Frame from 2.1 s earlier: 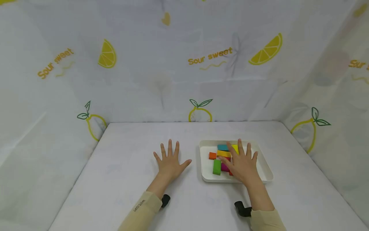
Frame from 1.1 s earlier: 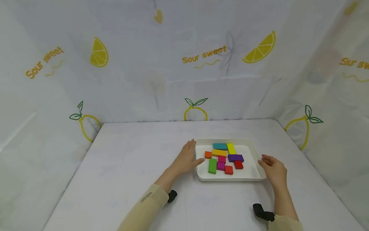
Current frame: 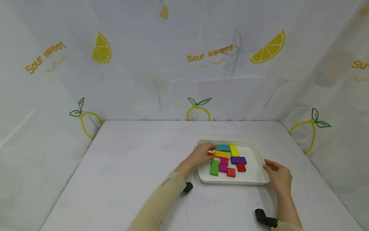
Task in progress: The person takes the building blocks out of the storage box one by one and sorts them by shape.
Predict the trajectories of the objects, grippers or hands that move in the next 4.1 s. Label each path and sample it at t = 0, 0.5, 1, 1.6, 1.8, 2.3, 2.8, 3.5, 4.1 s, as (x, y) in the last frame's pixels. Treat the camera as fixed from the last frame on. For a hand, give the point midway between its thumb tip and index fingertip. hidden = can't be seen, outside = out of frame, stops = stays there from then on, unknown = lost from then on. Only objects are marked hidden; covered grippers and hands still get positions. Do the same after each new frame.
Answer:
small orange square block: (211, 155) (211, 155) (211, 156) (211, 156) (212, 155) (209, 151) (191, 146) (187, 154) (186, 155)
left hand: (220, 153) (222, 153) (219, 155) (219, 156) (220, 155) (216, 150) (198, 145) (194, 153) (192, 155)

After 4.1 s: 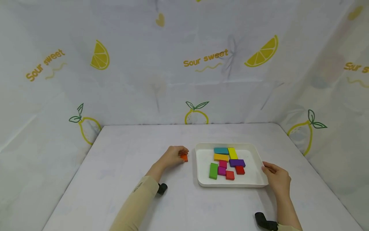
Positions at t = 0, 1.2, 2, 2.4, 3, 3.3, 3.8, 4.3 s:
left hand: (191, 158) (190, 156) (224, 159) (241, 172) (241, 174) stops

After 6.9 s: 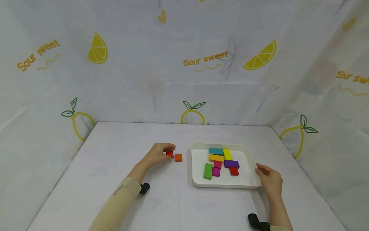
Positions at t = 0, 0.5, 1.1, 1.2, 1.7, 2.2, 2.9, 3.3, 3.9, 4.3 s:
left hand: (177, 153) (177, 154) (177, 156) (177, 156) (176, 156) (182, 151) (220, 164) (224, 169) (245, 169) (246, 171)

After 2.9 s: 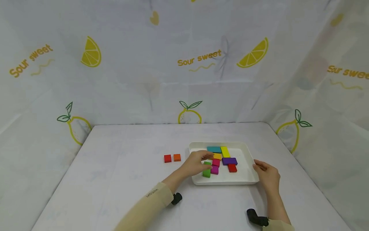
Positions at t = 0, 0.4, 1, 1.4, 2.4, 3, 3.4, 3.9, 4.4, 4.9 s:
small dark red square block: (232, 168) (232, 168) (232, 168) (233, 168) (235, 171) (234, 172) (234, 172) (231, 164) (204, 142) (168, 146)
left hand: (218, 162) (223, 167) (242, 166) (244, 167) (246, 170) (243, 172) (242, 172) (238, 164) (210, 142) (174, 144)

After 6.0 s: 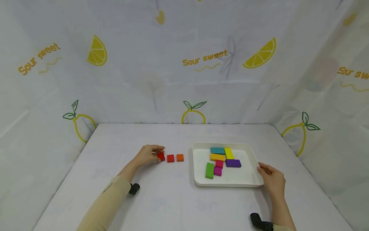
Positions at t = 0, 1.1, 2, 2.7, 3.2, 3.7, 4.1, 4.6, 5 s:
left hand: (167, 155) (171, 150) (230, 167) (229, 170) (231, 174) (229, 173) (229, 174) (230, 173) (224, 164)

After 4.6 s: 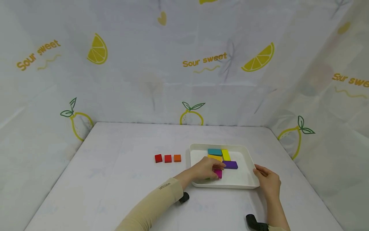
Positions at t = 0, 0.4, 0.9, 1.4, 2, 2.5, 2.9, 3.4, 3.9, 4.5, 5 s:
small magenta square block: (218, 173) (213, 167) (188, 151) (157, 151) (150, 158) stops
left hand: (227, 174) (221, 165) (194, 149) (163, 148) (155, 155) (156, 156) (156, 156) (161, 149) (201, 153) (220, 157) (220, 158)

